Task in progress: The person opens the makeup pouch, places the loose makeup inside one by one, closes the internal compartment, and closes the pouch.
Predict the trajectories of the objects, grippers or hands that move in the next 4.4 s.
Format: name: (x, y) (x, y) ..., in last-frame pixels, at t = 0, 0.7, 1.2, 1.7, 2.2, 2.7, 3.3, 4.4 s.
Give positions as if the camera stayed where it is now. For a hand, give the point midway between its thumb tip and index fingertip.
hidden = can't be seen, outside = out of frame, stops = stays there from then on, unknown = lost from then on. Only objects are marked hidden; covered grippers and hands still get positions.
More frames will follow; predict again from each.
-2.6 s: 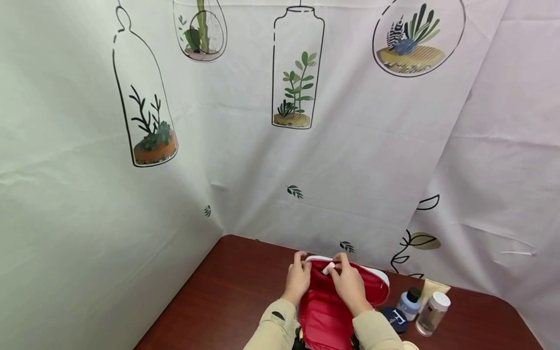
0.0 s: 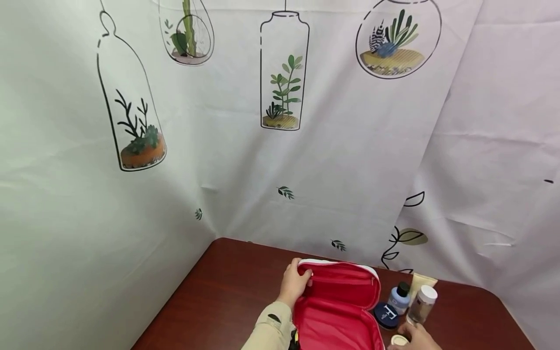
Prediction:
round cream concealer palette: (400, 342) (399, 332) (389, 314) (375, 298) (364, 286) (348, 279) (335, 276) (332, 277)
right hand: (393, 346) (393, 341) (382, 319) (369, 301) (357, 289) (346, 277) (338, 281) (333, 280)

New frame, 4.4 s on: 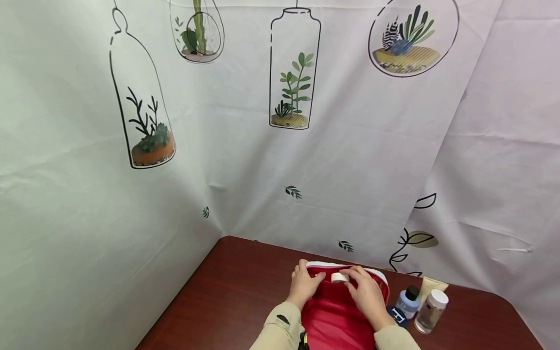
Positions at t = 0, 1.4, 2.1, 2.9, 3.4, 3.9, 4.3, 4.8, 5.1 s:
round cream concealer palette: (339, 278) (332, 291) stops
round navy powder compact: (396, 317) (396, 317) (393, 317) (394, 328) (396, 316) (384, 300) (359, 280) (340, 278) (340, 279)
right hand: (340, 282) (335, 298) (393, 319) (390, 336) (390, 323) (378, 298) (362, 282) (344, 282) (343, 283)

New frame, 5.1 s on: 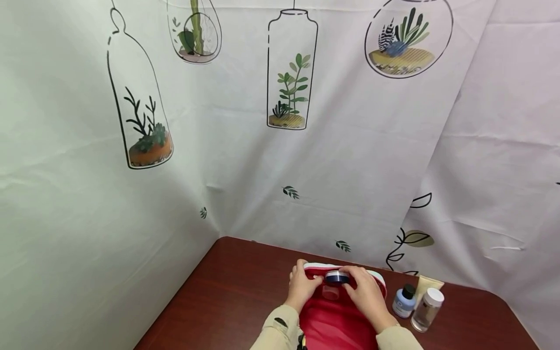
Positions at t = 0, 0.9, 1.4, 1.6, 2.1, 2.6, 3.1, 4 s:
round navy powder compact: (338, 278) (345, 279) (343, 282) (342, 282) (346, 284) (349, 287) (352, 291) (351, 291)
right hand: (341, 282) (345, 281) (342, 287) (341, 286) (345, 291) (348, 298) (357, 301) (431, 299)

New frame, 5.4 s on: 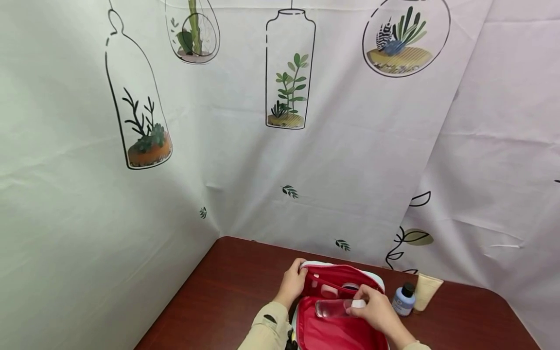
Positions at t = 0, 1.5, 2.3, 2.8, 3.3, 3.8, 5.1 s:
light blue bottle with black cap: (404, 299) (404, 299) (403, 310) (402, 315) (376, 312) (328, 316) hidden
right hand: (351, 312) (376, 301) (405, 304) (402, 308) (378, 306) (333, 315) unknown

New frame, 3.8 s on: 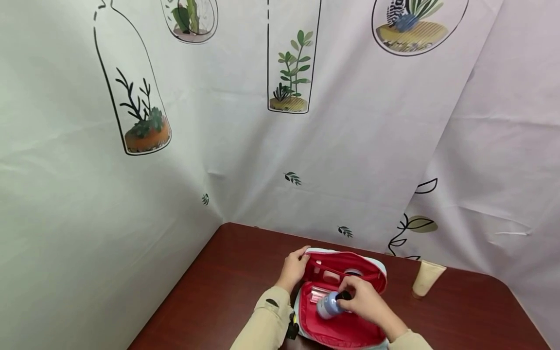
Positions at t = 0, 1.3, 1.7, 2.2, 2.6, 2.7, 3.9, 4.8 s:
light blue bottle with black cap: (333, 304) hidden (322, 309) stops
cream cosmetic tube: (426, 279) (426, 279) (426, 279) (429, 284) hidden hidden (379, 302) (339, 337)

